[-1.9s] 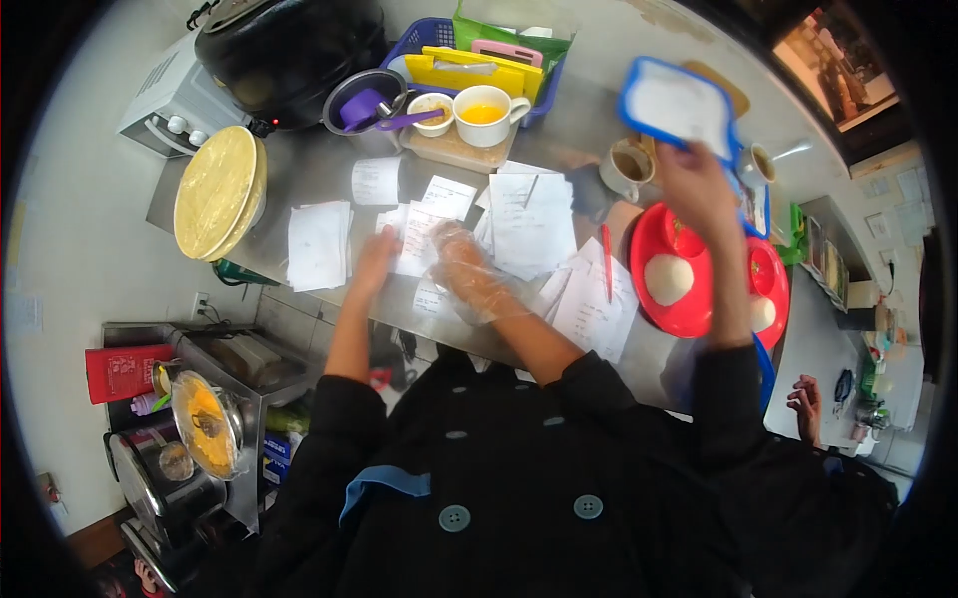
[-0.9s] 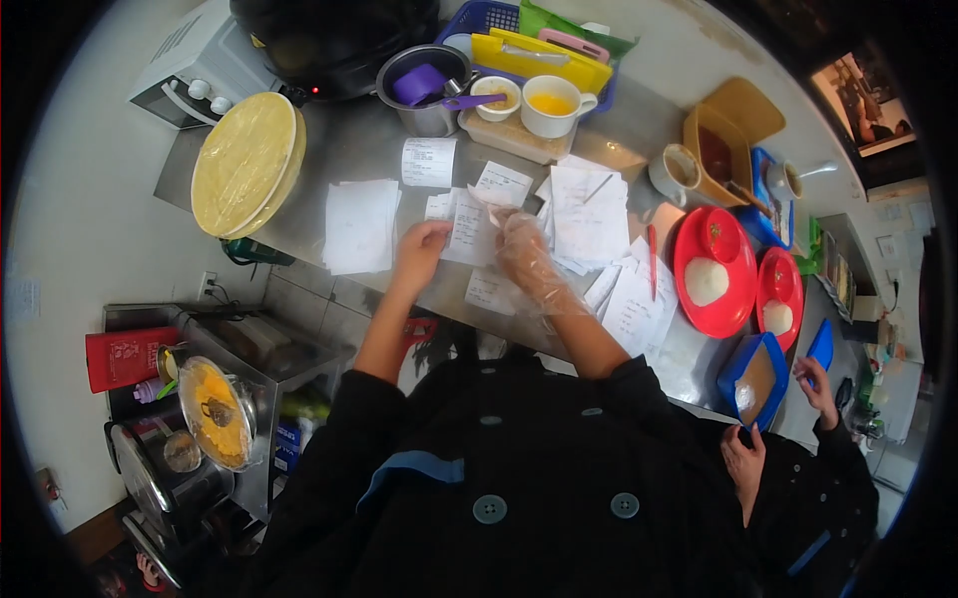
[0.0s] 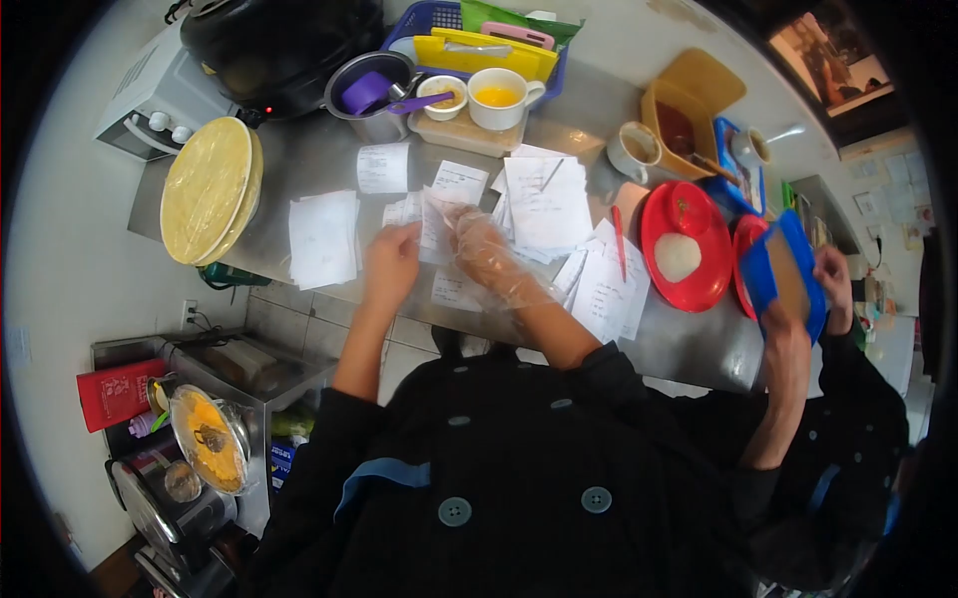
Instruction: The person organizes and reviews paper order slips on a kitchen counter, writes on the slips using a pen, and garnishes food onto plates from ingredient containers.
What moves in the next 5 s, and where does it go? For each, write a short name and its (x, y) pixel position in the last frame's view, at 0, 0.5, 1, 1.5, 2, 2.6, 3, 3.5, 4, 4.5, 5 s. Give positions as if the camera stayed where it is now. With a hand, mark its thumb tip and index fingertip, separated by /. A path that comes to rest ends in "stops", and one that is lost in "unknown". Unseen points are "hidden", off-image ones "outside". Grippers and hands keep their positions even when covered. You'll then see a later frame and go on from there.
left hand: (406, 242)/(418, 222) (392, 236)/(398, 219) (403, 243)/(407, 233) (393, 241)/(395, 230) (415, 229)/(423, 222) (396, 240)/(399, 226) (421, 241)/(427, 220) (391, 243)/(395, 228) (409, 250)/(406, 226) (403, 254)/(410, 230) (410, 248)/(408, 237)

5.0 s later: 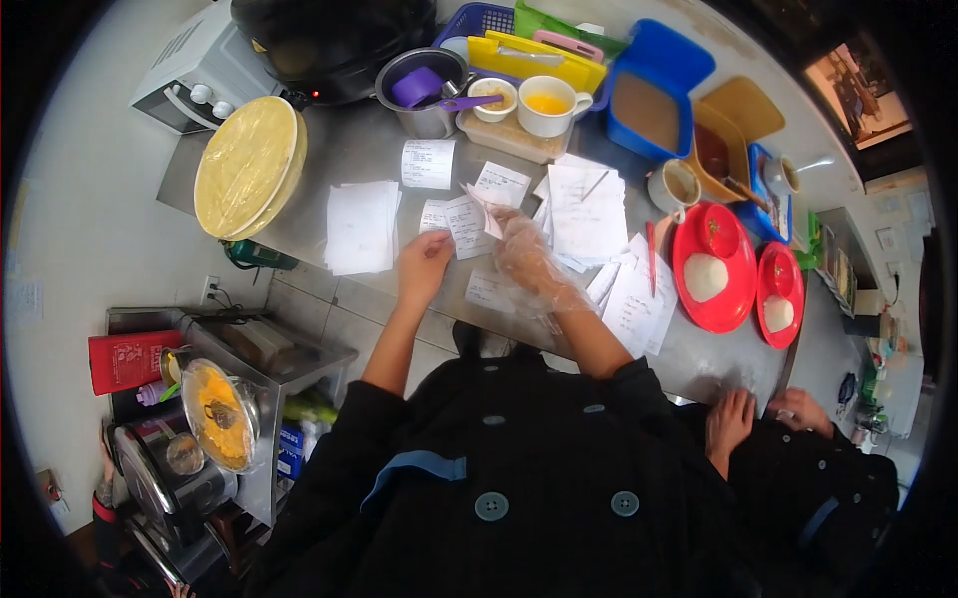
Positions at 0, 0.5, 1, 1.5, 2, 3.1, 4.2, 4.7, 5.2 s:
printed receipt: (455, 226) (383, 194) (467, 218) (496, 196) (490, 176) (506, 185) hidden (543, 189) (565, 213)
handwritten order slip: hidden hidden hidden hidden hidden (563, 230) (608, 237) (622, 245) (662, 257)
bunch of printed receipts: (486, 212) (499, 238) stops
stack of handwritten order slips: (585, 209) (585, 209) (580, 210) (588, 188) (592, 189) (648, 178) hidden hidden hidden
left hand: (449, 244)/(447, 234) (383, 208)/(368, 194) (441, 222)/(428, 190) (470, 200)/(460, 161) (480, 186)/(494, 163) (542, 229)/(532, 225) (572, 185)/(560, 185) (512, 185)/(527, 148) (519, 196)/(540, 151)
right hand: (495, 240)/(491, 217) (493, 257)/(503, 244) (592, 210)/(615, 205) (617, 193)/(623, 187) (615, 190)/(612, 186) (684, 198)/(654, 181) (653, 245)/(660, 236) (674, 253)/(677, 247) (707, 268)/(709, 261)

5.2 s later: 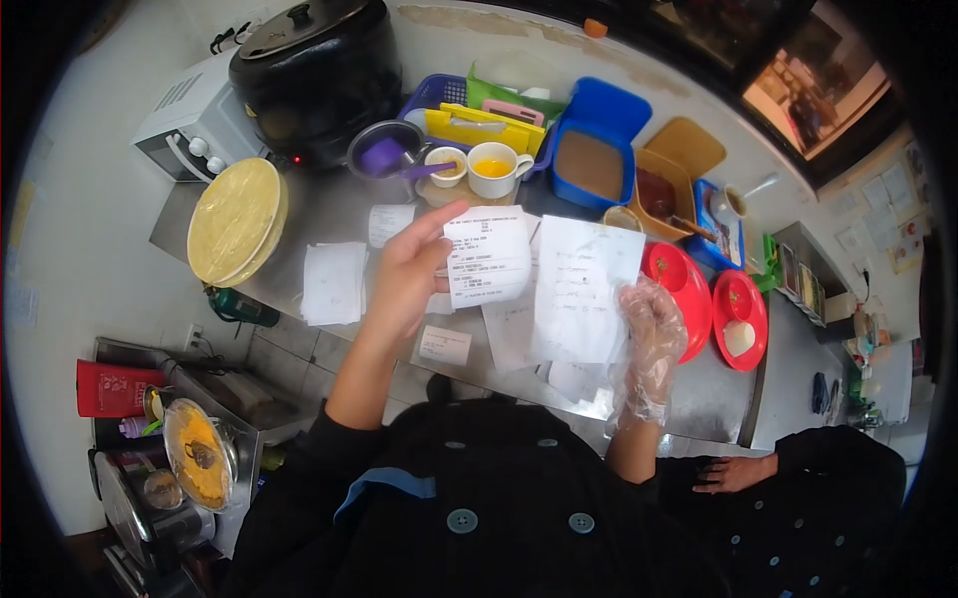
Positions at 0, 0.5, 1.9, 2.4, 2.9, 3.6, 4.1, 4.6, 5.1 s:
handwritten order slip: (585, 290) (573, 293) (534, 298) (525, 299) (573, 314) (738, 419) (744, 412) (767, 401) (753, 375)
left hand: (449, 246)/(466, 208) (455, 252)/(473, 214) (496, 243)/(499, 222) (497, 243)/(497, 227) (553, 253)/(555, 248) (771, 277)/(764, 269) (783, 279)/(775, 276) (786, 298)/(781, 293) (768, 331)/(766, 323)
right hand: (627, 294)/(631, 287) (622, 296)/(626, 290) (582, 297)/(585, 295) (566, 305)/(571, 308) (603, 323)/(603, 305) (750, 424)/(739, 432) (754, 416)/(747, 417) (777, 405)/(767, 407) (767, 373)/(764, 368)

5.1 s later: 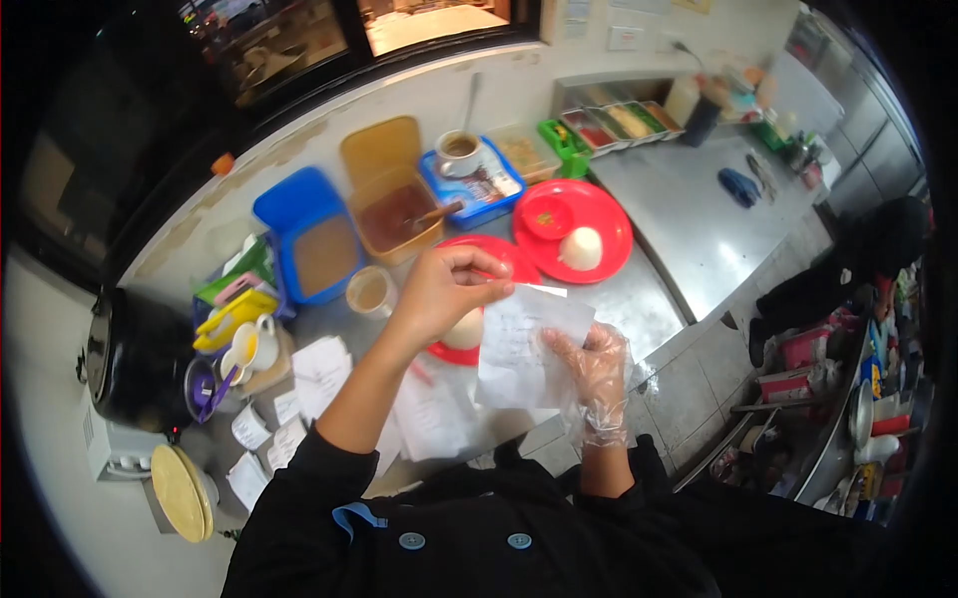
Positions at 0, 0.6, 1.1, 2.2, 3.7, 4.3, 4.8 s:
handwritten order slip: (531, 348) (316, 463) (316, 423) (306, 410) (306, 427) stops
left hand: (508, 289)/(504, 276) (274, 420)/(268, 412) (272, 438)/(280, 399) (280, 439)/(272, 404) (276, 446)/(275, 418) stops
right hand: (547, 332)/(549, 322) (320, 448)/(329, 432) (339, 423)/(350, 413) (325, 406)/(322, 409) (323, 425)/(328, 419) (316, 433)/(322, 423) (325, 428)/(327, 417)

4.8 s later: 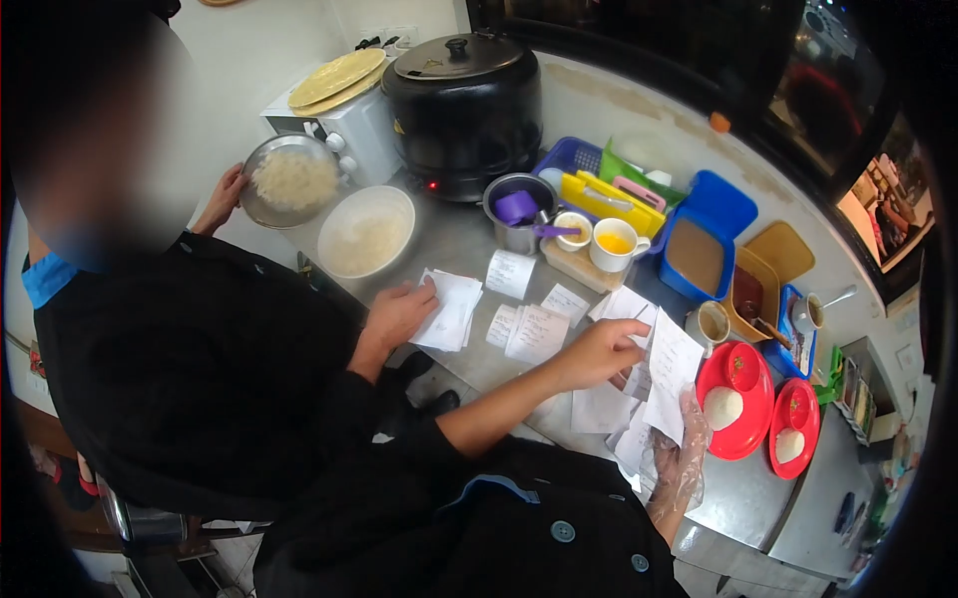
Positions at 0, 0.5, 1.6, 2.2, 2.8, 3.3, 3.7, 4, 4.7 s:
printed receipt: (641, 359) (637, 361) hidden hidden hidden hidden (647, 355) (639, 352) (641, 339)
handwritten order slip: (672, 374) (667, 371) (646, 357) (629, 315) (663, 345) (680, 369) (688, 361) (678, 345) (679, 340)
left hand: (645, 354)/(650, 335) (642, 351)/(648, 333) (619, 340)/(629, 318) (111, 247)/(58, 256) (602, 335)/(610, 296) (630, 346)/(637, 329) (619, 359)/(634, 322) (613, 355)/(627, 322) (623, 340)/(635, 311)
right hand: (690, 394)/(677, 382) (686, 395)/(680, 381) (648, 400)/(662, 374) (652, 337)/(646, 328) (673, 383)/(676, 361) (686, 392)/(672, 384) (694, 389)/(685, 373) (691, 369)/(678, 369) (698, 362)/(678, 352)

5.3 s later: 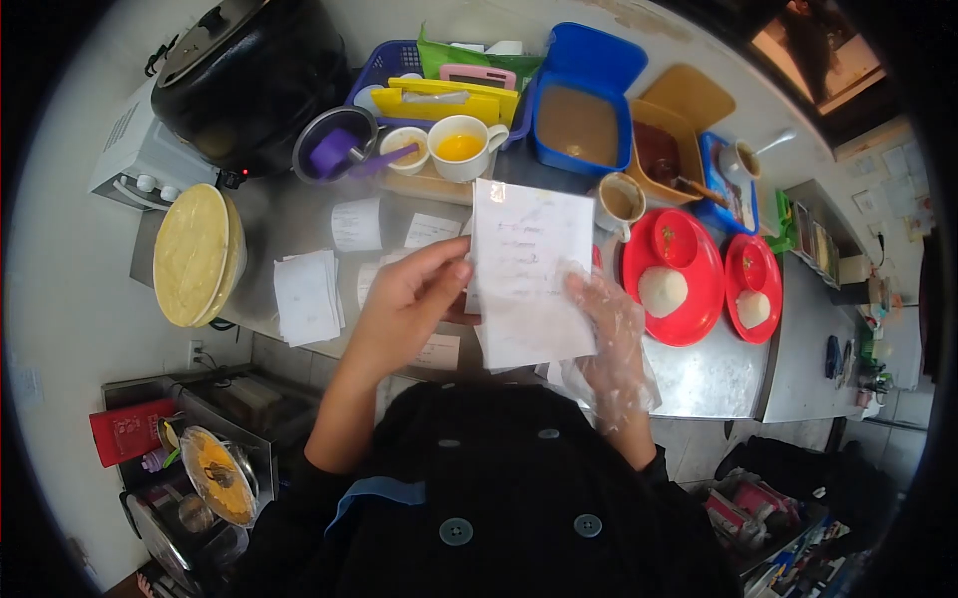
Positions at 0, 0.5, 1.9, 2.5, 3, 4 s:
handwritten order slip: (533, 274) (515, 279) (312, 289) (305, 295) stops
small printed receipt: (437, 351) (437, 351) (437, 351) (445, 348) (411, 250) (419, 229)
left hand: (468, 273)/(480, 240) (450, 294)/(458, 254) (335, 298)/(268, 270) (427, 349)/(413, 327) (389, 254)/(385, 234) (398, 225)/(382, 213)
right hand: (578, 277)/(566, 270) (554, 290)/(539, 281) (595, 333)/(586, 323) (641, 315)/(634, 309) (665, 333)/(658, 324) (548, 324)/(553, 322)

